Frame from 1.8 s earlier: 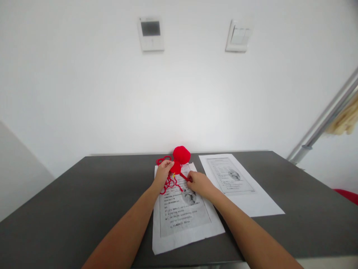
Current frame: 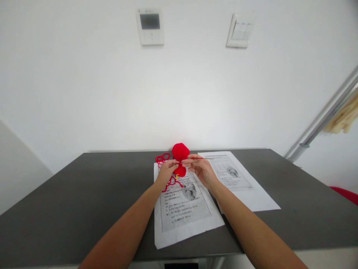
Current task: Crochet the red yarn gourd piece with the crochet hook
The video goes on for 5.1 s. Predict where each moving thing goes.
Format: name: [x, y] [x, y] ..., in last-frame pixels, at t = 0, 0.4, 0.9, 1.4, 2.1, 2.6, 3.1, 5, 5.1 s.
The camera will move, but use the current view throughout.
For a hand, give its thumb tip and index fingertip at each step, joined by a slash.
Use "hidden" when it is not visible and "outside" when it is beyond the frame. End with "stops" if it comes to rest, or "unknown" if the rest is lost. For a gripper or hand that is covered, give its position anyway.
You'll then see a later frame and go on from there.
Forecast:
red-handled crochet hook: [194, 158] [200, 165] [200, 165] [195, 167] [197, 165] [198, 164] [198, 165] [193, 173] [192, 174]
red crocheted gourd piece: [181, 171] [181, 170] [180, 169] [185, 172] [188, 170] [188, 172] [188, 171] [181, 173] [181, 173]
left hand: [180, 165]/[180, 163] [180, 164]/[181, 163] [180, 164]/[180, 162] [185, 166]/[181, 161] [180, 162]/[177, 158] [175, 154]/[177, 158] [166, 152]/[174, 149] unknown
right hand: [192, 161]/[189, 159] [190, 159]/[189, 167] [189, 160]/[187, 167] [186, 161]/[185, 165] [186, 164]/[185, 162] [186, 166]/[185, 166] [187, 165]/[187, 166] [185, 169]/[182, 168] [184, 170]/[182, 169]

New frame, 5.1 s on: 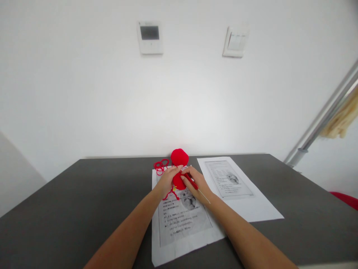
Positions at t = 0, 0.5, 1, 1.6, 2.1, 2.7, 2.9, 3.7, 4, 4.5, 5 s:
red-handled crochet hook: [192, 182] [193, 180] [194, 179] [197, 176] [200, 172] [201, 174] [200, 175] [197, 178] [193, 180] [194, 178] [199, 172]
left hand: [182, 166]/[185, 167] [183, 173]/[182, 162] [180, 171]/[179, 160] [180, 168]/[180, 161] [180, 170]/[180, 162] [180, 172]/[180, 163] [180, 172]/[180, 162] [182, 169]/[181, 164] [181, 171]/[178, 160] [176, 172]/[178, 163] [179, 175]/[181, 170]
right hand: [184, 177]/[181, 176] [184, 176]/[181, 175] [185, 174]/[180, 172] [186, 171]/[183, 169] [189, 170]/[186, 170] [189, 172]/[186, 174] [188, 172]/[186, 176] [186, 175]/[182, 171] [184, 175]/[179, 173] [184, 176]/[182, 176] [187, 171]/[185, 172]

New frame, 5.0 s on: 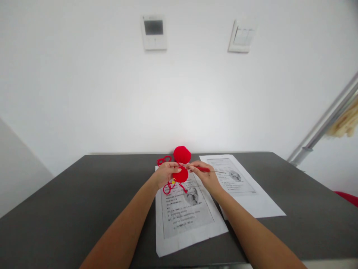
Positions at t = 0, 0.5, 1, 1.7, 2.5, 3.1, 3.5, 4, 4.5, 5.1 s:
red-handled crochet hook: [202, 169] [200, 172] [200, 175] [198, 176] [202, 170] [204, 169] [204, 169] [204, 170] [202, 172] [203, 167]
red crocheted gourd piece: [180, 175] [179, 176] [183, 176] [177, 178] [169, 172] [170, 175] [169, 175] [176, 175] [182, 174] [179, 175]
left hand: [182, 171]/[184, 166] [184, 171]/[186, 163] [188, 170]/[187, 157] [183, 174]/[188, 163] [176, 167]/[182, 161] [177, 170]/[183, 164] [176, 170]/[181, 165] [182, 170]/[184, 164] stops

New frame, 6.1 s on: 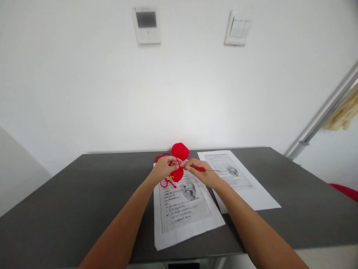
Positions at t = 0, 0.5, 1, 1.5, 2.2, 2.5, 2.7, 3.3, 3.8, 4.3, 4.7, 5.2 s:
red-handled crochet hook: [199, 168] [198, 171] [192, 174] [199, 164] [197, 170] [199, 165] [198, 165] [199, 170] [196, 172] [190, 178] [193, 175] [198, 169]
red crocheted gourd piece: [177, 174] [179, 171] [179, 170] [175, 169] [177, 175] [177, 173] [177, 171] [176, 171] [179, 172] [177, 174] [171, 175] [164, 171]
left hand: [181, 168]/[182, 165] [183, 164]/[182, 159] [182, 164]/[181, 158] [177, 165]/[179, 165] [180, 170]/[181, 168] [181, 168]/[183, 165] [182, 166]/[183, 158] [181, 164]/[183, 155] [185, 165]/[184, 154] [183, 167]/[185, 158] [177, 170]/[183, 162] [171, 166]/[178, 159]
right hand: [186, 168]/[185, 171] [186, 168]/[183, 168] [184, 168]/[180, 167] [187, 164]/[186, 165] [185, 169]/[181, 168] [187, 163]/[182, 163] [187, 163]/[182, 163] [187, 167]/[181, 166] [185, 168]/[180, 166] [181, 171]/[177, 168] [181, 172]/[177, 171] [184, 166]/[181, 166]

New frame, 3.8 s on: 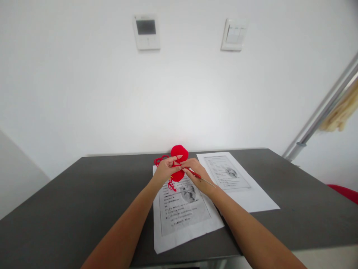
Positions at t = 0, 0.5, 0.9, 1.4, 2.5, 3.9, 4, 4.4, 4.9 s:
red-handled crochet hook: [195, 174] [189, 180] [192, 177] [197, 171] [200, 169] [196, 174] [197, 175] [199, 169] [201, 166]
red crocheted gourd piece: [178, 174] [176, 176] [171, 177] [163, 173] [164, 176] [175, 176] [175, 177] [175, 173] [176, 173]
left hand: [184, 168]/[183, 156] [183, 169]/[185, 161] [177, 173]/[183, 164] [170, 168]/[177, 161] [170, 172]/[177, 167] [181, 172]/[184, 165] [181, 172]/[185, 164] [182, 170]/[183, 161] [179, 166]/[180, 161]
right hand: [184, 170]/[179, 168] [181, 173]/[177, 171] [181, 175]/[176, 173] [184, 168]/[181, 168] [186, 169]/[183, 170] [183, 172]/[180, 170] [183, 173]/[180, 170] [185, 167]/[184, 167] [188, 165]/[187, 165]

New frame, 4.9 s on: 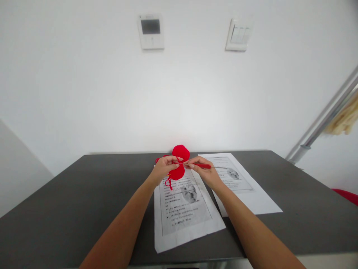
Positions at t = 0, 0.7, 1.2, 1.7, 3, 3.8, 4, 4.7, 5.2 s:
red-handled crochet hook: [203, 166] [203, 168] [200, 173] [195, 178] [199, 172] [192, 177] [195, 178] [201, 171] [204, 167]
red crocheted gourd piece: [177, 173] [178, 173] [180, 171] [183, 171] [181, 177] [183, 174] [181, 176] [170, 172] [169, 172]
left hand: [181, 166]/[182, 161] [182, 167]/[183, 162] [183, 166]/[183, 158] [186, 164]/[185, 157] [183, 172]/[185, 168] [186, 167]/[184, 156] [186, 168]/[189, 164] [179, 166]/[183, 157] [176, 167]/[183, 160]
right hand: [190, 165]/[189, 165] [191, 167]/[189, 169] [188, 169]/[185, 169] [186, 170]/[182, 167] [186, 170]/[183, 170] [185, 169]/[184, 171] [185, 171]/[183, 170] [188, 168]/[184, 167] [190, 166]/[187, 166]

